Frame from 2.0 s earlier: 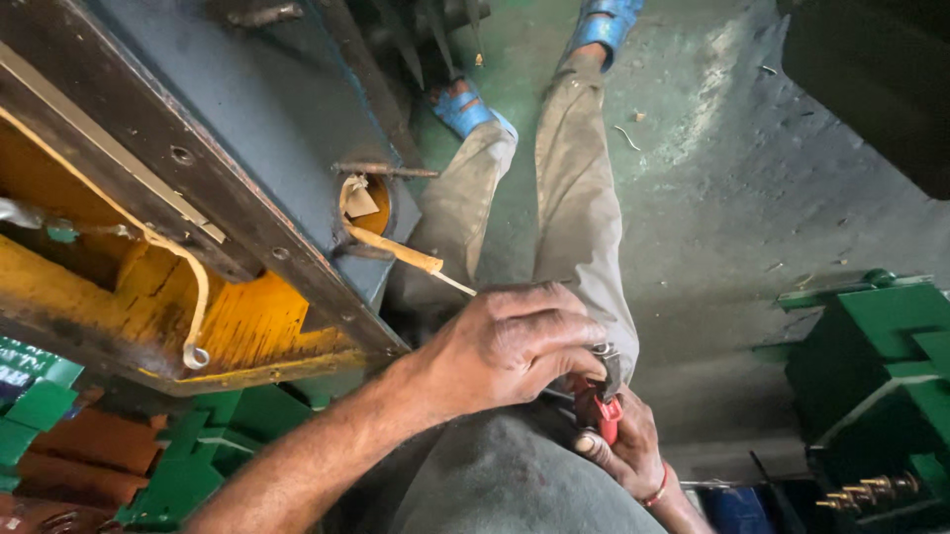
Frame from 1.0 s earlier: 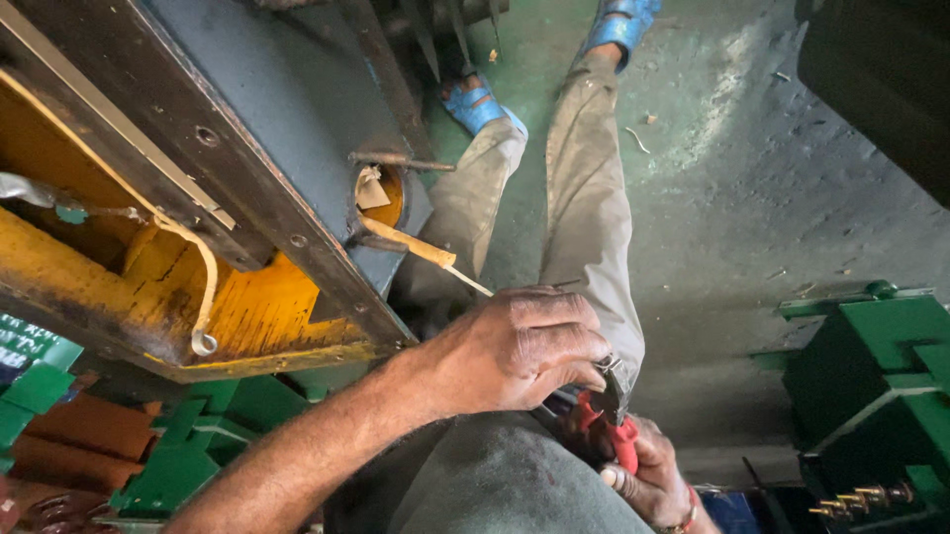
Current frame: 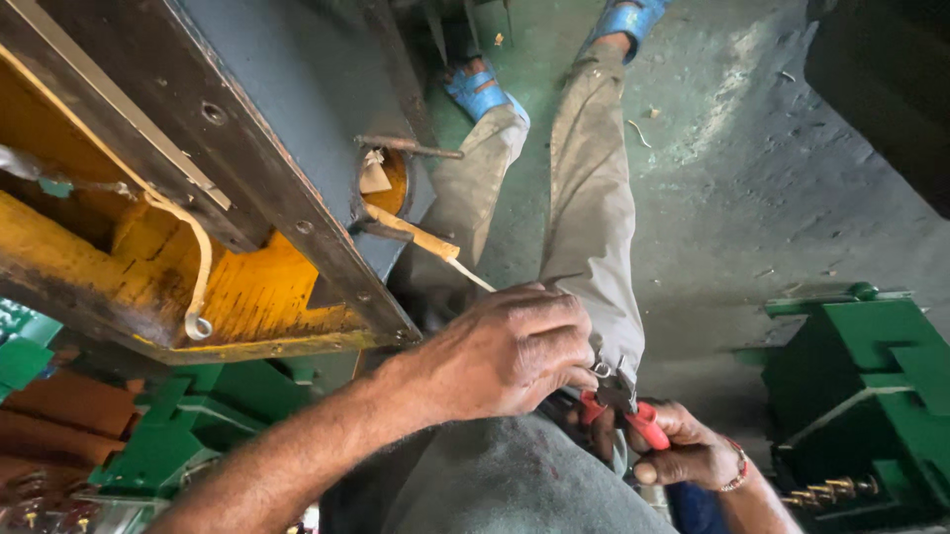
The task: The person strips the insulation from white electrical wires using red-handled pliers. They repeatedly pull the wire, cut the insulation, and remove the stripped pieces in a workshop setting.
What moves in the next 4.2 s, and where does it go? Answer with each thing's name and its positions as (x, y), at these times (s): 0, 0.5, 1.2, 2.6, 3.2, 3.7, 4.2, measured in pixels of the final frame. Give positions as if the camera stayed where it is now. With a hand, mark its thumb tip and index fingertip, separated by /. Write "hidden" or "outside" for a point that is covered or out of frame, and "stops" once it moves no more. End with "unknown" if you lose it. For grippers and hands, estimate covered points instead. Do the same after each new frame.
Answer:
red-handled pliers: (626, 409) (630, 415) (635, 382) (780, 261) (757, 369) hidden hidden
white lead wire with tan paper wrap: (471, 274) (472, 271) (476, 268) (478, 243) (494, 221) stops
left hand: (579, 389)/(578, 361) (576, 388)/(577, 372) (582, 379)/(583, 371) (601, 276)/(602, 246) (567, 272)/(583, 212) (590, 335)/(581, 286) (751, 388)/(746, 348)
right hand: (645, 483)/(624, 447) (625, 477)/(606, 435) (619, 411)/(632, 396) (744, 303)/(741, 299) (740, 355)/(727, 361) (727, 384)/(715, 375) (941, 382)/(929, 361)

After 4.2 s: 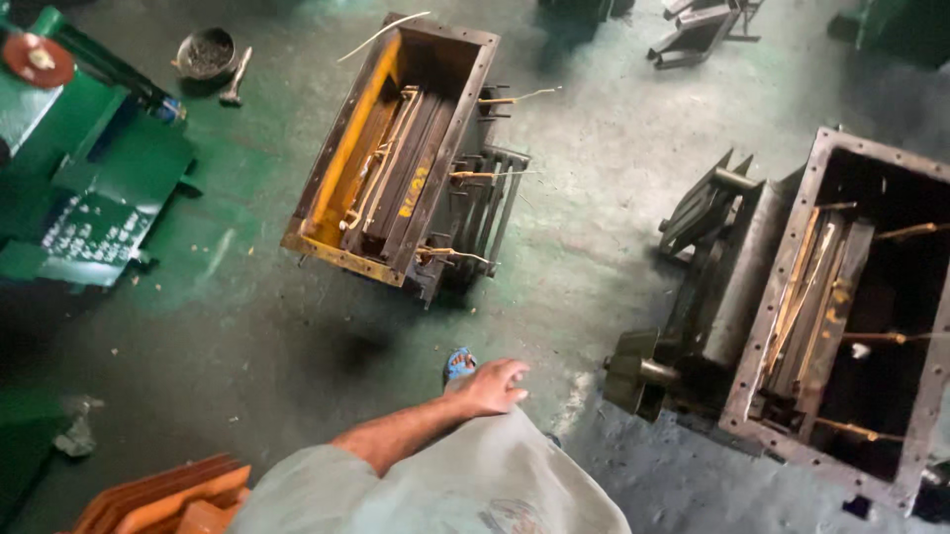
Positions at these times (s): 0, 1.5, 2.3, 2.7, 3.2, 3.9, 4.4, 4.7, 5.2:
red-handled pliers: hidden (545, 444) outside outside outside outside outside outside (892, 201)
long white insulation sleeve: (380, 31) (427, 34) (723, 341) outside outside outside outside outside outside
left hand: (527, 390)/(529, 363) (441, 16)/(437, 16) (739, 350)/(739, 344) outside outside outside outside outside outside
right hand: (622, 461)/(625, 472) (534, 410)/(548, 430) outside outside outside outside outside outside (949, 215)/(941, 180)

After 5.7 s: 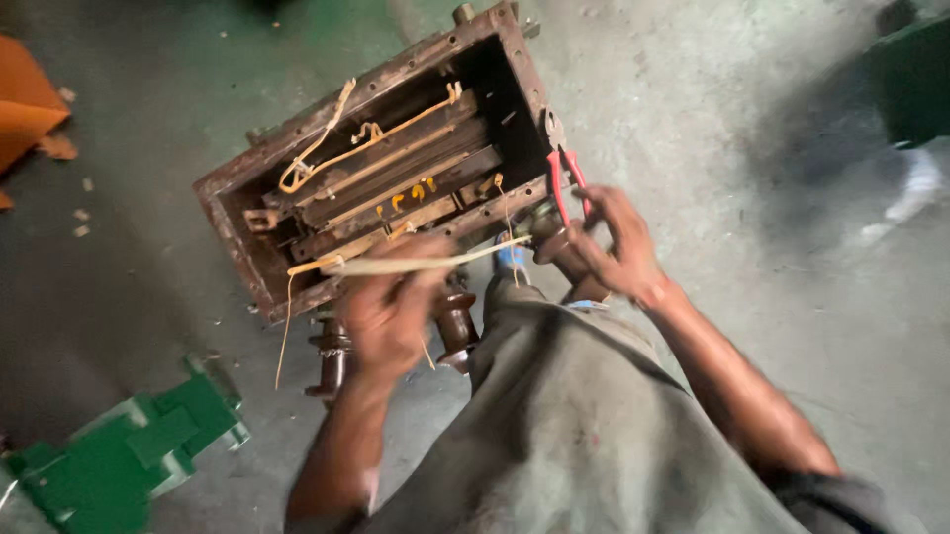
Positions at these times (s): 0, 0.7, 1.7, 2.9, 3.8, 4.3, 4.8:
long white insulation sleeve: (423, 264) (708, 361) (704, 266) (694, 228) (703, 218) (696, 214) (693, 246)
thin copper lead wire: (506, 220) (523, 238) (494, 176) stops
left hand: (431, 268)/(434, 251) (516, 225)/(499, 166) (528, 239)/(541, 201) (552, 227)/(556, 216) (552, 218)/(558, 206) stops
right hand: (572, 236)/(581, 191) (642, 300)/(638, 288) (641, 240)/(650, 227) (614, 232)/(632, 228) (596, 231)/(632, 209) (590, 224)/(626, 202) (589, 226)/(602, 218)

